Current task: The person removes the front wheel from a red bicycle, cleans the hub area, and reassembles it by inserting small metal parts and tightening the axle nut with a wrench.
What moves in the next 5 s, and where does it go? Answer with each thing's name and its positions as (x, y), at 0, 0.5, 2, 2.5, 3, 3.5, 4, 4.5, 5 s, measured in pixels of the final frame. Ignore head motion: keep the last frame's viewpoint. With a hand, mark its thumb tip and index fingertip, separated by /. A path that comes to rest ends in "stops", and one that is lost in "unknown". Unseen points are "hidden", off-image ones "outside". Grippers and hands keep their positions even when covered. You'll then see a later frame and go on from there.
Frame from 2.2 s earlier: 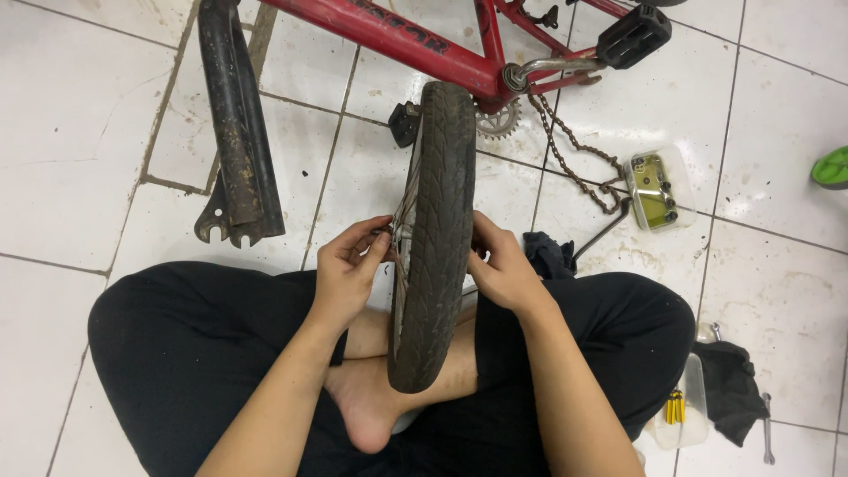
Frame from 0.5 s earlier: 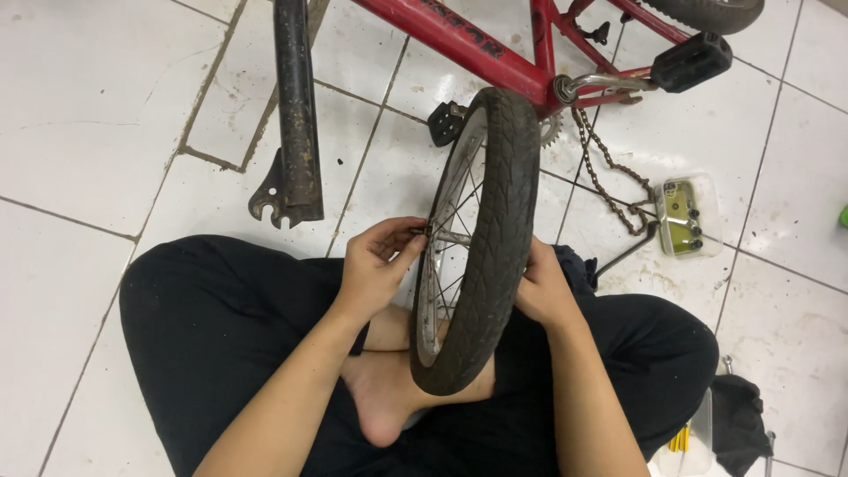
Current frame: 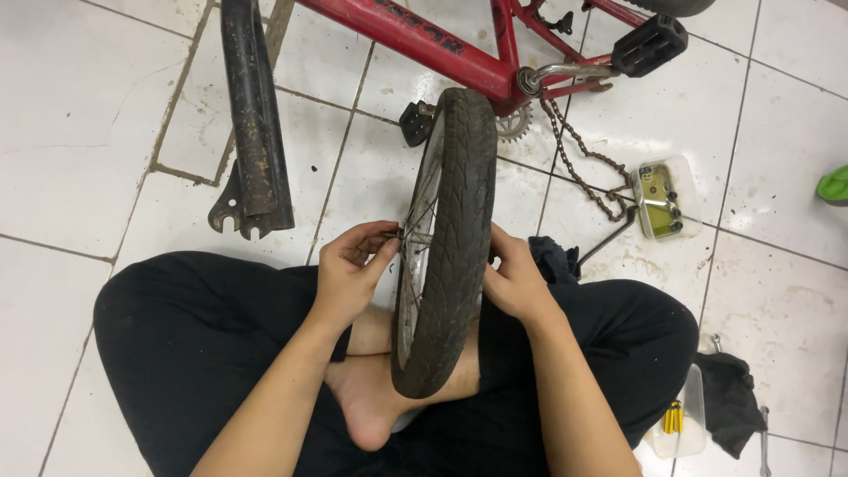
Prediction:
right hand: (464, 247)/(455, 240) (460, 246)/(455, 242) (461, 244)/(454, 248) (461, 247)/(457, 249) (459, 245)/(454, 247) (470, 237)/(454, 247) (465, 247)/(454, 257) (500, 378)/(523, 279) (481, 358)/(485, 289)

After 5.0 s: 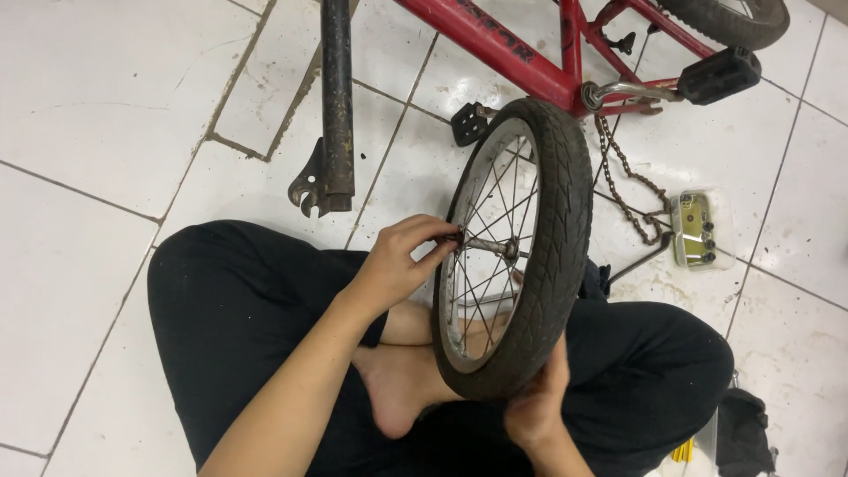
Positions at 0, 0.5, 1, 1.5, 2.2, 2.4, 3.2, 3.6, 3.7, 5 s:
small spoked bicycle wheel with black tire: (502, 249) (512, 247) (507, 246) (504, 247) (463, 232) (471, 241) (490, 249) (501, 250) (499, 250) (507, 251)
left hand: (453, 247)/(460, 231) (456, 246)/(467, 231) (456, 244)/(465, 228) (464, 230)/(461, 246) (439, 224)/(448, 228) (443, 229)/(451, 227) (446, 238)/(453, 234) (451, 239)/(458, 237) (451, 238)/(457, 237) (459, 241)/(465, 233)
right hand: (543, 360)/(544, 294) (538, 229)/(522, 261) (528, 221)/(523, 235) (513, 233)/(511, 238) (509, 249)/(508, 236) (508, 257)/(513, 243) (517, 252)/(511, 246) (527, 251)/(516, 247) (527, 252)/(511, 253) (529, 256)/(516, 256)

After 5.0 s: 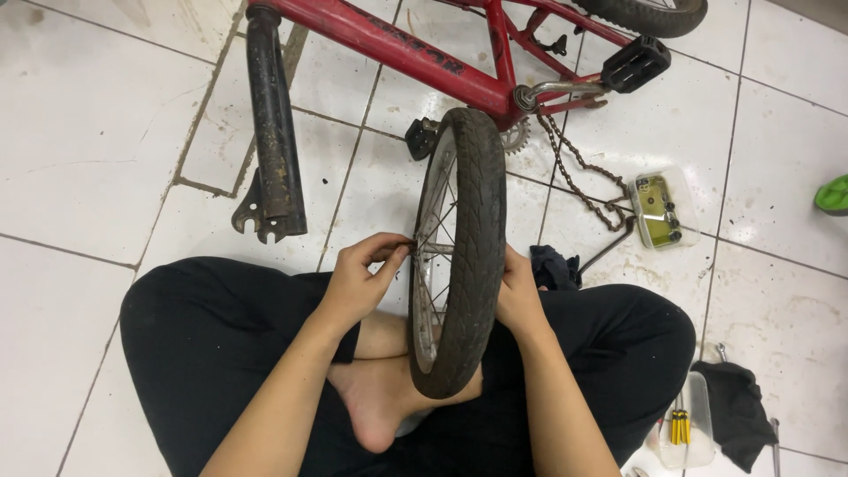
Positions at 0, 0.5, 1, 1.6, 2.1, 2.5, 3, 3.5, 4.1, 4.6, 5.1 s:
small spoked bicycle wheel with black tire: (454, 252) (446, 265) (451, 271) (438, 308) outside outside (250, 412) (261, 378) (268, 250) (262, 233) (265, 233)
left hand: (406, 248)/(412, 239) (403, 290)/(394, 237) (249, 274)/(250, 262) (251, 348)/(238, 316) (253, 467)/(181, 361) outside (101, 453)/(114, 443) (95, 418)/(116, 390) (86, 248)/(119, 228) (80, 222)/(117, 200) (135, 248)/(170, 204)
right hand: (476, 254)/(467, 255) (422, 352)/(517, 288) (485, 341)/(514, 285) (469, 371)/(516, 311) outside outside/(458, 453) (363, 329)/(361, 272) (373, 297)/(374, 261) (396, 199)/(405, 177) (393, 184)/(402, 163) (387, 181)/(398, 161)

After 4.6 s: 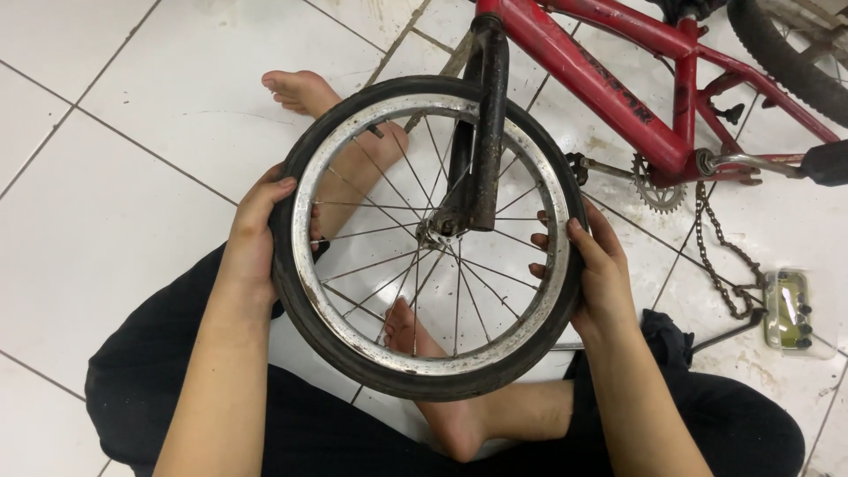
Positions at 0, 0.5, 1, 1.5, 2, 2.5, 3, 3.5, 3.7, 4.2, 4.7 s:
clear plastic tub of yellowish liquid: (792, 309) (792, 309) (792, 309) (792, 309) (792, 309) (795, 291) (778, 272) (642, 253) (614, 258) (576, 273) (574, 274)
left hand: (291, 186)/(307, 169) (319, 220)/(340, 181) (383, 214)/(435, 222) (348, 216)/(437, 205) (371, 225)/(459, 213) (374, 220)/(454, 208) (362, 220)/(447, 209) (375, 216)/(455, 203) (378, 215)/(456, 202) (390, 212)/(460, 198) (394, 209)/(465, 198)
right hand: (575, 221)/(577, 199) (567, 217)/(571, 197) (570, 223)/(572, 201) (570, 215)/(568, 195) (763, 282)/(789, 262) (779, 317)/outside (773, 306)/outside (662, 300)/(696, 230) (637, 300)/(653, 235) (601, 291)/(602, 258) (579, 260)/(589, 250)

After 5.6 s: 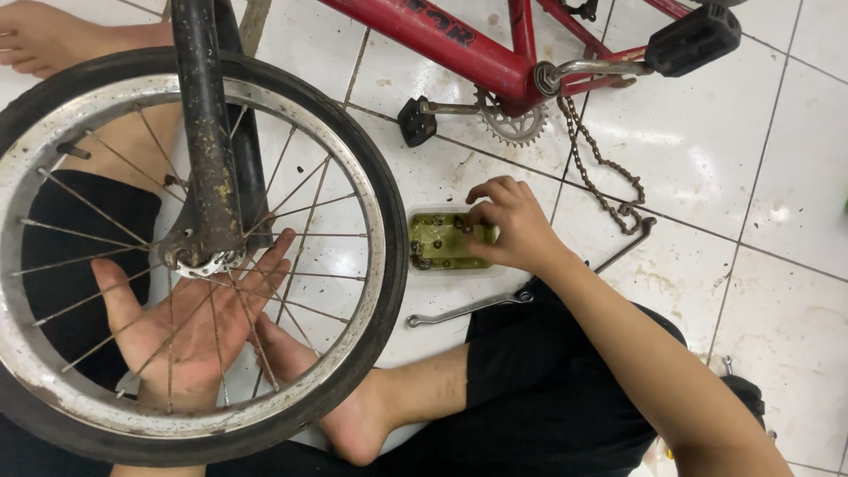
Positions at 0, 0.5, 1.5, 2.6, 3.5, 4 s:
small metal nut: (466, 224) (511, 181) hidden (497, 172) stops
small metal nut: hidden hidden (477, 224) (509, 185) stops
small metal nut: hidden hidden hidden (483, 214) (481, 217) (524, 168)
right hand: (459, 244)/(473, 226) (511, 184)/(514, 179) (473, 238)/(480, 221) (486, 221)/(505, 224) (477, 225)/(489, 217) (527, 173)/(531, 173)

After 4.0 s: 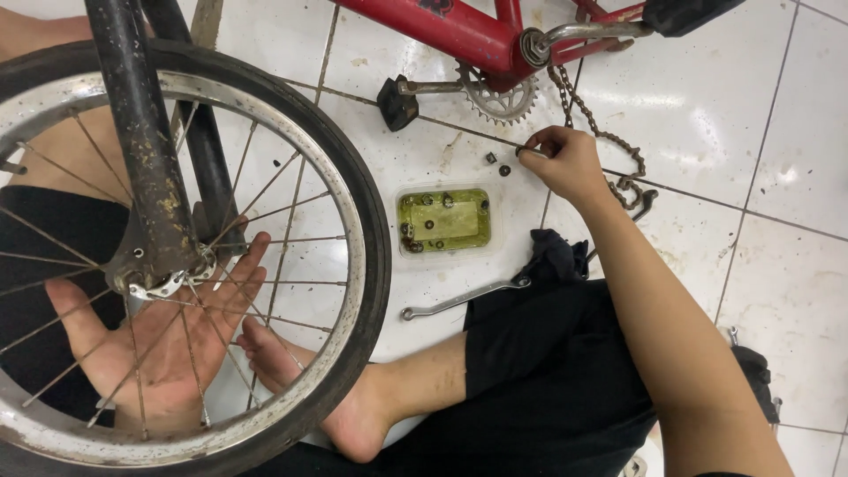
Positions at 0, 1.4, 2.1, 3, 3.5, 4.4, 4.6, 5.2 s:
small metal nut: (521, 150) (502, 157) stops
small metal washer: (448, 200) (454, 201) (507, 160) hidden hidden hidden hidden (502, 165)
small metal washer: (428, 200) (428, 200) (428, 200) (426, 198) (439, 190) (437, 194) (447, 170) (485, 180)
right hand: (524, 155)/(528, 155) (452, 208)/(460, 204) (506, 162)/(511, 166) (427, 198)/(449, 209) (446, 188)/(447, 192) (440, 195)/(442, 195) (455, 171)/(451, 172) (521, 164)/(518, 158)

